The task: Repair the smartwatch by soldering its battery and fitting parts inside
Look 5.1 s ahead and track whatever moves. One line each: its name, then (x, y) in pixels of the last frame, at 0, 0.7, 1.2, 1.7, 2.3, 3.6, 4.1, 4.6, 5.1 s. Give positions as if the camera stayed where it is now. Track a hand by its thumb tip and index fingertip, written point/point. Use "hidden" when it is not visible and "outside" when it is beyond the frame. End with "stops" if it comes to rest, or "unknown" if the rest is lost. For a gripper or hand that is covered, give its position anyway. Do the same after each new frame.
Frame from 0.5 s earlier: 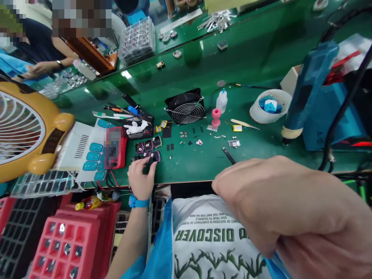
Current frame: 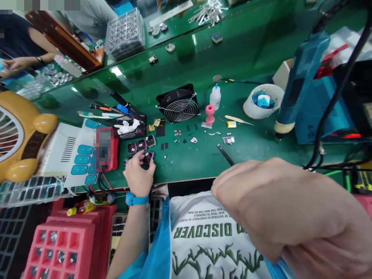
black tweezers: (225, 154) (224, 151) (223, 153) (230, 159) (224, 159) hidden (227, 160) (239, 172) (234, 189)
black smartwatch body with yellow battery: (153, 59) (153, 59) (153, 59) (153, 59) (153, 59) (150, 34) (110, 23) (201, 175) (202, 172)
left hand: (150, 161)/(144, 152) (164, 157)/(165, 159) (177, 160)/(180, 161) (171, 159)/(171, 170) (115, 18)/(127, 41) (154, 15)/(151, 13) (110, 9)/(116, 10) (201, 174)/(203, 165) (201, 181)/(199, 177)

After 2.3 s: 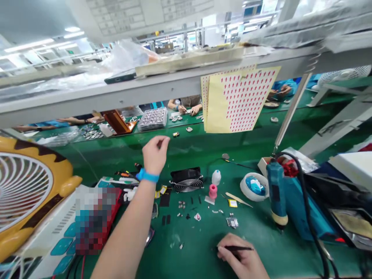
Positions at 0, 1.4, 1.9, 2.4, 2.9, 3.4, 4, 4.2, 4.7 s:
black tweezers: (235, 248) hidden (239, 251) (256, 275) outside outside outside outside outside
black smartwatch body with yellow battery: (176, 134) (177, 128) (162, 135) (208, 272) (210, 267) stops
left hand: (166, 136)/(167, 142) (182, 123)/(180, 121) (166, 134)/(167, 131) (211, 273)/(213, 257) outside/(209, 278) outside stops

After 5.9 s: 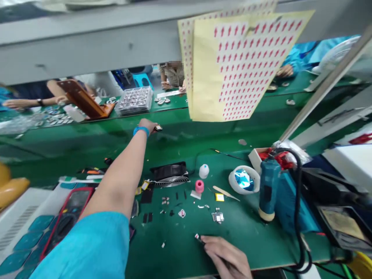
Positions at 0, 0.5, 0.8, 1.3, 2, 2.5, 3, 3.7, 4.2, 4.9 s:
black tweezers: (208, 247) (220, 258) (215, 266) outside outside outside outside (216, 273) (218, 278) outside
black smartwatch body with yellow battery: (158, 128) (159, 142) stops
small white sticker label: (197, 236) (197, 241) (189, 251) (182, 262) (183, 276) outside outside outside hidden hidden
left hand: (163, 111)/(160, 109) (102, 117)/(104, 117) (154, 235)/(154, 241) (168, 246)/(171, 249) (185, 276)/(184, 274) (182, 269)/(181, 274) (184, 272)/(184, 278) outside outside outside
right hand: (208, 251)/(204, 251) (212, 255)/(204, 259) (203, 262)/(196, 269) (196, 274)/outside outside outside outside outside outside outside

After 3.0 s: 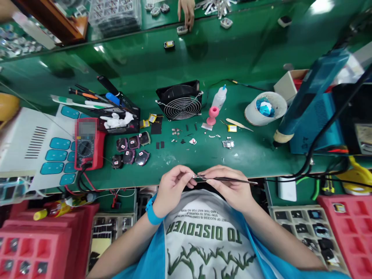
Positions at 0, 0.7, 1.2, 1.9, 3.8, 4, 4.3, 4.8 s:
black tweezers: (224, 179) (224, 170) (225, 174) (229, 184) hidden hidden (225, 190) (205, 165)
left hand: (194, 172)/(193, 178) (195, 183)/(196, 187) (198, 182)/(199, 183) (199, 186)/(200, 193) (206, 170)/(210, 168) (203, 173)/(205, 177) (189, 176)/(179, 185) (148, 165)/(147, 159)
right hand: (207, 180)/(203, 180) (208, 176)/(207, 177) (207, 178)/(205, 181) (230, 179)/(215, 186) (326, 225)/(327, 219) (288, 213)/(296, 227) (227, 193)/(222, 194) (206, 166)/(207, 167)

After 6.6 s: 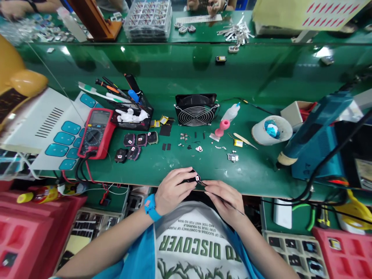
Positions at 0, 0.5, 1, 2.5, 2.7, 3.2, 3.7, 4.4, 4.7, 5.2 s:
black tweezers: (223, 199) (222, 202) (226, 186) (222, 165) (225, 170) stops
purple smartwatch body with yellow battery: (193, 177) (193, 177) (194, 178) (190, 178) (197, 188) (196, 195) (193, 188) (198, 195) (198, 198) (199, 204)
left hand: (193, 186)/(198, 186) (193, 186)/(198, 186) (193, 185)/(197, 185) (188, 173)/(195, 166) (202, 190)/(202, 175) (202, 212)/(202, 183) (198, 204)/(193, 181) (200, 205)/(201, 182) (198, 206)/(203, 183) (198, 211)/(205, 187)
right hand: (207, 192)/(202, 192) (209, 195)/(202, 193) (211, 182)/(207, 184) (214, 174)/(215, 175) (204, 185)/(203, 182) (201, 201)/(196, 192) (200, 199)/(194, 192) (209, 198)/(201, 189) (211, 201)/(204, 193) (212, 209)/(208, 206)

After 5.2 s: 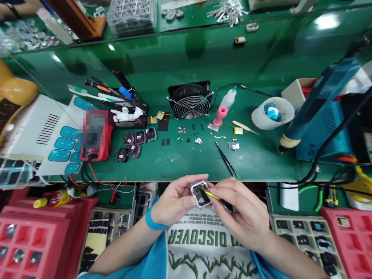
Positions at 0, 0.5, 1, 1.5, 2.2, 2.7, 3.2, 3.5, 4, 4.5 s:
black tweezers: (227, 161) (227, 161) (227, 161) (227, 161) (227, 161) (220, 155) (224, 158) (245, 156) (223, 180) (222, 181)
purple smartwatch body with yellow battery: (201, 194) (201, 195) (200, 193) (196, 179) (197, 177) (198, 177) stops
left hand: (199, 200)/(205, 177) (198, 202)/(205, 179) (200, 200)/(204, 172) (192, 181)/(195, 170) (193, 182)/(198, 178) (192, 180)/(199, 175) (193, 181)/(201, 175) (194, 180)/(194, 177) (195, 178)/(188, 185) (195, 178)/(187, 186)
right hand: (214, 197)/(208, 195) (216, 202)/(207, 197) (212, 192)/(206, 191) (199, 175)/(197, 178) (198, 171)/(192, 173) (218, 162)/(217, 165) (227, 160)/(230, 166) (230, 165)/(233, 163) (207, 182)/(204, 182) (206, 180)/(201, 180)

